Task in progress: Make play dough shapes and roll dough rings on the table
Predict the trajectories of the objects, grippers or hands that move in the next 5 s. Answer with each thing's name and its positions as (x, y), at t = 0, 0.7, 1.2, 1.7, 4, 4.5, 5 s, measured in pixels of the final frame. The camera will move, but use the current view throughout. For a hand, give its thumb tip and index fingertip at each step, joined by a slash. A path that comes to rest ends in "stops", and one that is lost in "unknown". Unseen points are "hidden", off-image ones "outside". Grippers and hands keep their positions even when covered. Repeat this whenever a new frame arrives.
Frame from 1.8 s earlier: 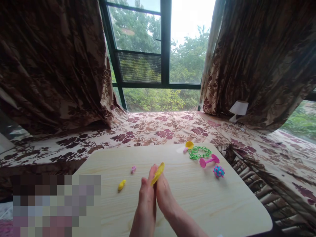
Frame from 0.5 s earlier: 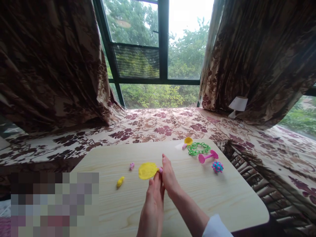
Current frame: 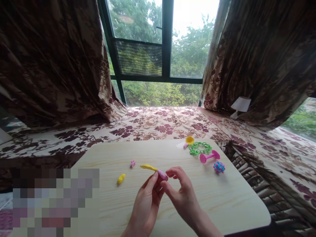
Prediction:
yellow dough disc with pink handle: (151, 168) (148, 169) (151, 167) (156, 170) (163, 163) (159, 166) (164, 163)
left hand: (159, 176)/(161, 173) (157, 175)/(161, 170) (161, 177)/(160, 173) (167, 181)/(167, 175) (168, 188)/(160, 169) (168, 177)/(162, 162) (162, 179)/(160, 169)
right hand: (168, 179)/(167, 173) (167, 180)/(166, 175) (166, 183)/(163, 176) (175, 164)/(169, 160) (161, 165)/(153, 160) (161, 165)/(153, 160) (165, 163)/(159, 162)

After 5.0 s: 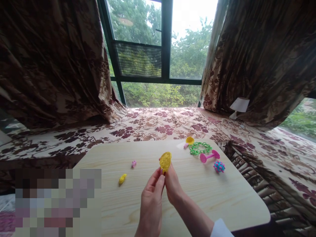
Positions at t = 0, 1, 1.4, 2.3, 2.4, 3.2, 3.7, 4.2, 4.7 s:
yellow dough disc with pink handle: (165, 163) (168, 171) (166, 172) (166, 182) (163, 182) (157, 183) (158, 182) (157, 186) (164, 184)
left hand: (165, 178)/(162, 168) (167, 182)/(171, 183) (166, 182)/(167, 195) (165, 184)/(167, 178) (162, 182)/(164, 178) (163, 185)/(166, 182) (163, 184)/(164, 179) (159, 183)/(162, 181) (154, 181)/(160, 179)
right hand: (167, 163)/(160, 161) (172, 176)/(168, 177) (171, 178)/(166, 180) (173, 173)/(170, 178) (172, 175)/(168, 176) (169, 185)/(166, 185) (169, 188)/(165, 184) (169, 192)/(168, 180) (170, 189)/(169, 186)

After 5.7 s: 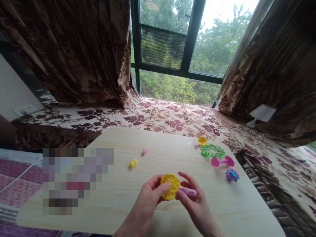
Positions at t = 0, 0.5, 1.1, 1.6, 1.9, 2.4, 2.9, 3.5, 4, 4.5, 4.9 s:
yellow dough disc with pink handle: (171, 188) (174, 190) (178, 194) (178, 177) (178, 184) (184, 185) (174, 180) (181, 197) (177, 193) (171, 196) (171, 196)
left hand: (169, 181)/(172, 176) (176, 183)/(179, 179) (180, 187)/(183, 184) (172, 178)/(176, 173) (171, 180)/(177, 177) (167, 176)/(172, 174) (174, 179)/(179, 175) (180, 190)/(181, 181) (175, 180)/(175, 175) (148, 192)/(151, 185) (144, 191)/(145, 184)
right hand: (181, 190)/(182, 175) (182, 179)/(178, 182) (184, 178)/(181, 184) (189, 188)/(184, 181) (195, 182)/(190, 176) (194, 179)/(186, 184) (186, 188)/(181, 182) (189, 182)/(186, 189) (190, 187)/(185, 189) (170, 160)/(170, 151) (164, 163)/(163, 154)

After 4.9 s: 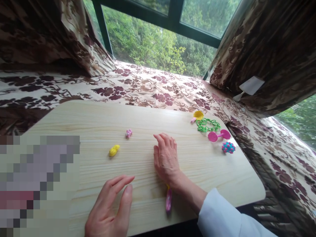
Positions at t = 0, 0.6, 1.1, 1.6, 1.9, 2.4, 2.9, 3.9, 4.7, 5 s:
left hand: (131, 190)/(133, 180) (129, 195)/(131, 184) (129, 192)/(130, 184) (128, 196)/(130, 185) (128, 194)/(130, 185) (127, 196)/(128, 185) (127, 197)/(128, 187) (128, 197)/(132, 187) stops
right hand: (157, 148)/(154, 136) (175, 140)/(172, 131) (168, 144)/(164, 135) (176, 142)/(170, 131) (157, 150)/(149, 138) (159, 148)/(152, 138) (169, 149)/(162, 137) (182, 152)/(178, 141) (182, 151)/(177, 143) (176, 151)/(169, 140)

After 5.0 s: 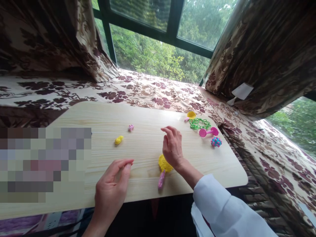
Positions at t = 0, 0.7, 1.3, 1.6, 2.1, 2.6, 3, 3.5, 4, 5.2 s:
right hand: (168, 137)/(162, 129) (161, 145)/(153, 137) (150, 146)/(141, 143) (151, 145)/(144, 144) (166, 136)/(157, 129) (162, 143)/(153, 136) (162, 142)/(154, 136) (165, 147)/(156, 141) (166, 148)/(159, 140) (164, 138)/(157, 131)

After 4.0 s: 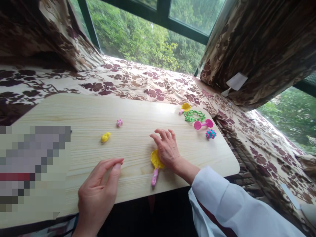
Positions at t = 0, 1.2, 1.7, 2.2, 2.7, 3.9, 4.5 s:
right hand: (160, 144)/(152, 136) (157, 133)/(149, 126) (147, 136)/(138, 127) (145, 136)/(137, 129) (152, 144)/(139, 138) (139, 153)/(131, 152) (142, 150)/(133, 149)

